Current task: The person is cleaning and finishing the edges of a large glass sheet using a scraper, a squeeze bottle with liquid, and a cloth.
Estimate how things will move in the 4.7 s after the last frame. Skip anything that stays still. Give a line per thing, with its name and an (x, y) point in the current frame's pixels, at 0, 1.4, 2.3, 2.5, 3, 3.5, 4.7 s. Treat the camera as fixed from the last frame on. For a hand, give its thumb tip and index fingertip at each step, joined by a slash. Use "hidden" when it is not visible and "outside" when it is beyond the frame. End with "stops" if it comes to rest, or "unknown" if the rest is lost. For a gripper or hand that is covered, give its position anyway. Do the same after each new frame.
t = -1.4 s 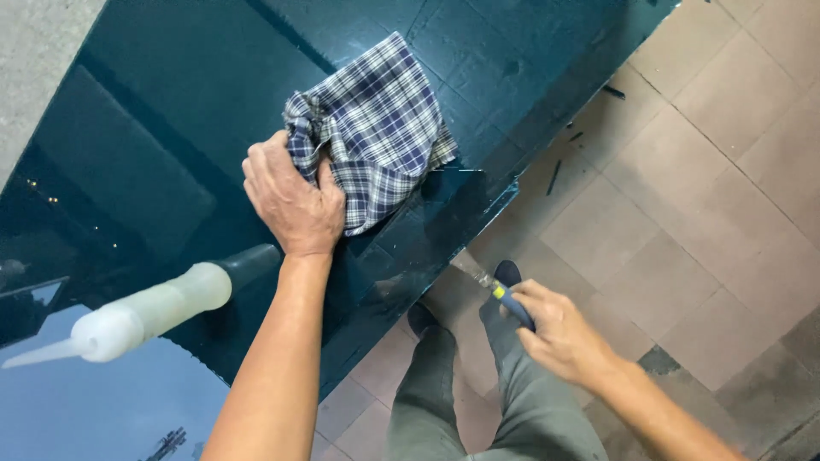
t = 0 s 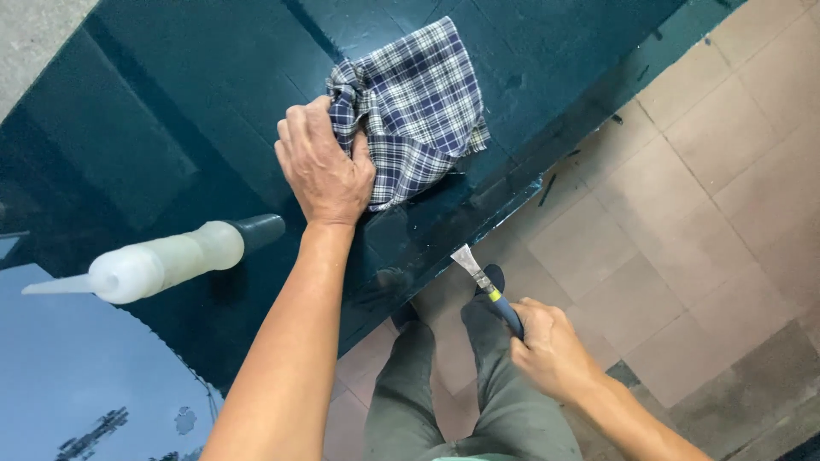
metal scraper with blue and yellow handle: (491, 291) (495, 292) (501, 277) (498, 278) (495, 277) (498, 276) (490, 285)
right hand: (531, 343)/(530, 341) (526, 337)/(520, 342) (528, 311)/(512, 312) (523, 304)/(509, 310) (524, 307)/(514, 312) (523, 304)/(516, 312) (514, 324)/(494, 311)

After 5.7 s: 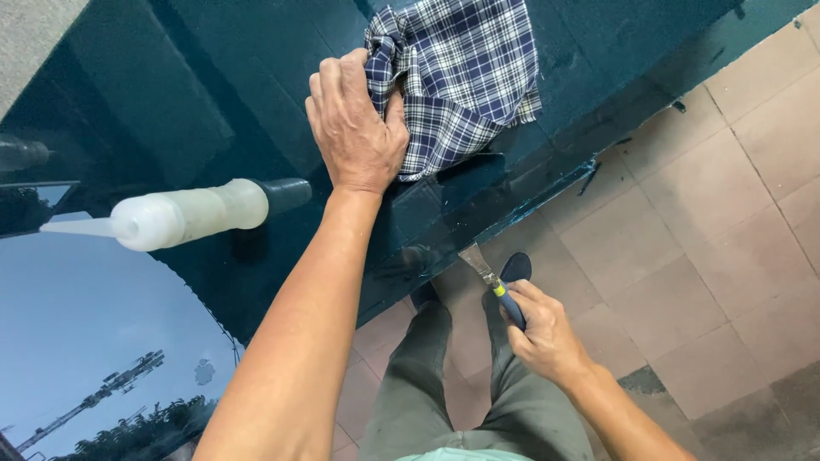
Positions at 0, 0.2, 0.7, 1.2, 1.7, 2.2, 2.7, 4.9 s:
metal scraper with blue and yellow handle: (496, 287) (496, 286) (494, 285) (492, 285) (494, 279) (488, 266) (498, 291) (632, 392)
blue and white plaid cloth: (454, 82) (454, 82) (450, 79) (450, 77) (455, 100) (459, 100) (453, 77) (363, 239)
left hand: (394, 90)/(366, 57) (393, 91)/(365, 58) (393, 94)/(365, 58) (393, 95)/(363, 59) (393, 87)/(364, 54) (395, 82)/(351, 38) (397, 91)/(371, 63) (322, 230)/(276, 225)
right hand: (508, 316)/(500, 316) (511, 316)/(501, 316) (507, 313)/(495, 311) (502, 309)/(492, 307) (504, 300)/(495, 298) (492, 271)/(485, 277) (503, 310)/(497, 310) (589, 426)/(583, 400)

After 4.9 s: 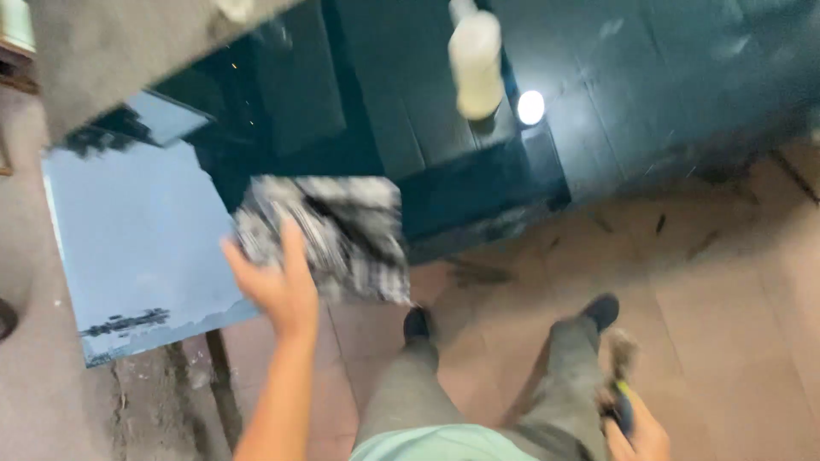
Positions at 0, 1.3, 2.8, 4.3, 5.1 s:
metal scraper with blue and yellow handle: (621, 382) outside outside outside outside
blue and white plaid cloth: (327, 236) (130, 423) stops
left hand: (294, 225)/(262, 233) (138, 415)/(90, 425) stops
right hand: (597, 433)/(583, 407) outside outside outside outside

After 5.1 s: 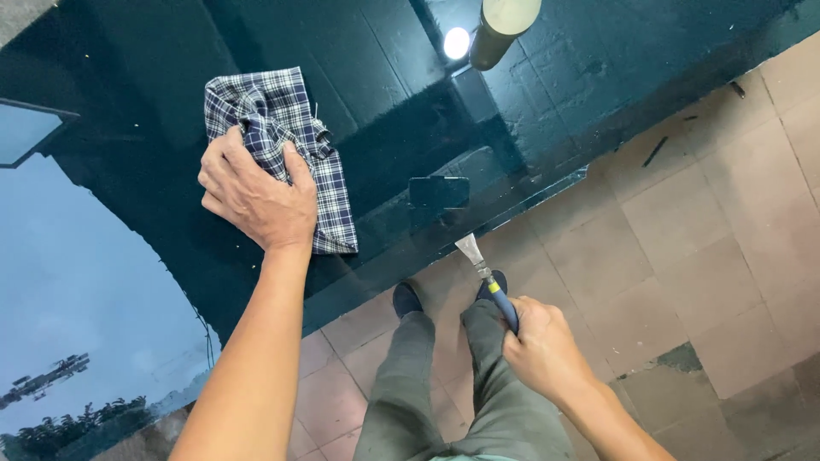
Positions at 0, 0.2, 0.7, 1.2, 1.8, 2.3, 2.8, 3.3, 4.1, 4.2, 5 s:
metal scraper with blue and yellow handle: (491, 283) (490, 284) (503, 276) (519, 263) (513, 260) stops
blue and white plaid cloth: (282, 149) (280, 149) (287, 143) (294, 144) (302, 141) (303, 146) (304, 146) (304, 147) (280, 150) stops
white plastic squeeze bottle with nozzle: (511, 13) (511, 13) (511, 13) (511, 13) (511, 13) (511, 13) (511, 13) (511, 13) outside (448, 9) (430, 255)
left hand: (287, 145)/(239, 132) (287, 144)/(240, 132) (293, 141)/(245, 128) (304, 136)/(256, 122) (310, 131)/(260, 120) (311, 133)/(260, 121) (311, 135)/(261, 123) (312, 135)/(261, 123) outside (549, 64)/outside (487, 275)/(456, 248)
right hand: (524, 331)/(520, 339) (520, 328)/(521, 341) (525, 321)/(504, 311) (540, 306)/(526, 304) (539, 303)/(531, 300) (539, 299)/(528, 296) (534, 294)/(524, 292) (537, 295)/(529, 293) stops

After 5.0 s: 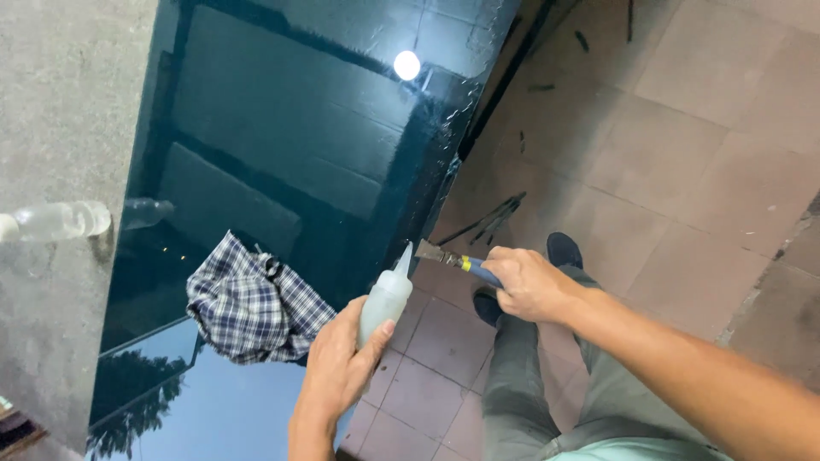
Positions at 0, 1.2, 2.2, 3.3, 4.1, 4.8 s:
metal scraper with blue and yellow handle: (461, 262) (459, 265) (456, 261) (472, 229) (562, 227) (449, 322)
blue and white plaid cloth: (256, 302) (256, 302) (243, 291) (247, 295) (250, 301) (252, 306)
white plastic squeeze bottle with nozzle: (383, 310) (254, 197) stops
left hand: (391, 320)/(380, 302) (286, 205)/(204, 199) (262, 274)/(227, 271) (264, 275)/(230, 270) (267, 281)/(229, 273) (264, 300)/(236, 294)
right hand: (507, 284)/(499, 287) (499, 291)/(481, 292) (485, 286)/(481, 293) (484, 243)/(480, 250) (587, 256)/(572, 264) (476, 357)/(459, 345)

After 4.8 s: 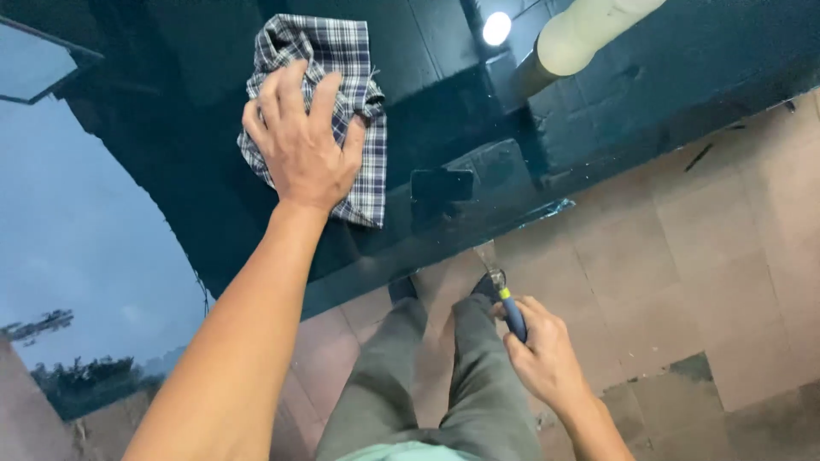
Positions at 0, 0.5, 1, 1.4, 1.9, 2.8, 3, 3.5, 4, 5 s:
metal scraper with blue and yellow handle: (502, 289) (501, 284) (500, 284) (501, 286) (496, 281) (491, 276) (492, 276) (516, 265) (508, 266) (508, 261)
blue and white plaid cloth: (318, 113) (314, 110) (314, 109) (314, 107) (317, 105) (330, 99) (335, 98) (345, 101) (350, 105) (469, 132)
white plastic squeeze bottle with nozzle: (592, 27) (592, 27) (592, 27) (592, 27) (592, 27) (592, 27) (592, 27) (592, 27) (592, 27) (518, 109)
left hand: (356, 119)/(336, 83) (355, 115)/(335, 77) (354, 114)/(334, 76) (354, 114)/(335, 76) (353, 116)/(336, 75) (353, 114)/(338, 73) (354, 111)/(340, 74) (358, 108)/(343, 70) (359, 108)/(345, 71) (526, 171)/(496, 107)
right hand: (514, 338)/(495, 314) (516, 332)/(507, 332) (518, 329)/(506, 334) (526, 339)/(513, 342) (513, 324)/(504, 325) (507, 318)/(501, 320) (512, 320)/(502, 321) (533, 314)/(517, 303) (527, 311)/(514, 305) (527, 307)/(522, 308)

